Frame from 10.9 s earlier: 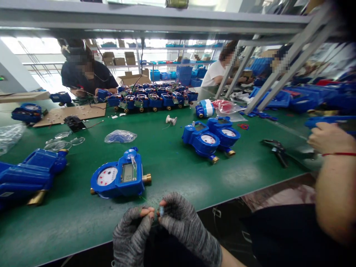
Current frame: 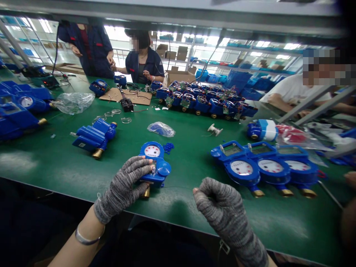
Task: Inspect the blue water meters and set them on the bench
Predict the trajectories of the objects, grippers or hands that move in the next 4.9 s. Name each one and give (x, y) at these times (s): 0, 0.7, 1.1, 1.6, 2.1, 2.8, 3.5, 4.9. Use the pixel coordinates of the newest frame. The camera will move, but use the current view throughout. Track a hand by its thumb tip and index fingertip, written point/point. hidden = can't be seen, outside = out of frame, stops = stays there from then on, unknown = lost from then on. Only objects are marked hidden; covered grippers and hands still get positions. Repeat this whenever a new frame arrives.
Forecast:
small light-blue seal piece: hidden hidden hidden hidden (186, 204) (180, 211) (180, 212) (177, 216)
left hand: (146, 181)/(154, 168) (146, 179)/(154, 166) (160, 231)/(158, 206) (167, 195)/(166, 197) (169, 221)/(170, 221) (171, 211)/(167, 206) (169, 210)/(167, 206) unknown
right hand: (196, 189)/(205, 204) (190, 194)/(199, 210) (175, 199)/(182, 212) (173, 189)/(173, 194) (183, 210)/(180, 198) (178, 219)/(180, 206) (177, 219)/(179, 206) (176, 220)/(178, 215)

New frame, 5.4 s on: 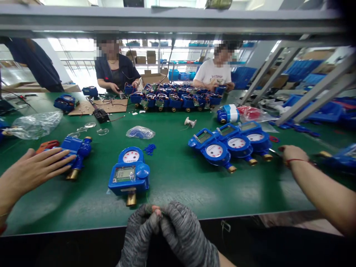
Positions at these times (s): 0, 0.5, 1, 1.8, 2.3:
left hand: (57, 177)/(85, 178) (64, 149)/(75, 152) (129, 181)/(124, 183) (153, 196)/(155, 208) (151, 198)/(151, 207)
right hand: (163, 219)/(158, 214) (159, 205)/(156, 219) (161, 201)/(158, 209) (156, 197)/(154, 209) (151, 199)/(153, 210)

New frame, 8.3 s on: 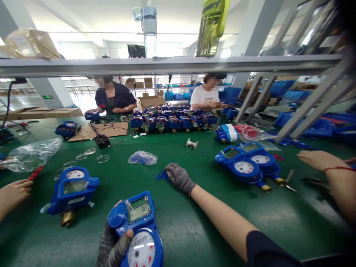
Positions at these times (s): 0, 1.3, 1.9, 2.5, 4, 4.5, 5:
blue water meter: (140, 228) hidden (146, 204) (148, 207) stops
right hand: (167, 173)/(164, 170) (181, 165)/(180, 163) (180, 168)/(179, 168) (188, 172)/(189, 171) (159, 227)/(164, 216) (183, 186)/(178, 183) (181, 176)/(180, 177)

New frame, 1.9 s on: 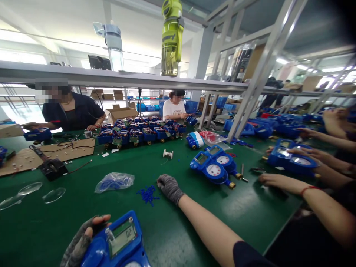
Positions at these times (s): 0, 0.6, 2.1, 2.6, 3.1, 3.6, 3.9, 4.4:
blue water meter: (122, 249) (124, 257) (123, 264) (126, 261) (125, 260) outside (119, 262) (121, 248)
left hand: (91, 222)/(99, 218) (101, 240)/(109, 218) (114, 252)/(112, 220) (111, 243)/(105, 225) (109, 242)/(108, 222) (102, 246)/(108, 223) (104, 243)/(107, 223) (106, 239)/(106, 221)
right hand: (159, 183)/(158, 183) (168, 186)/(168, 185) outside/(147, 262) (165, 206)/(159, 204) (162, 193)/(160, 194) outside outside outside/(97, 264)

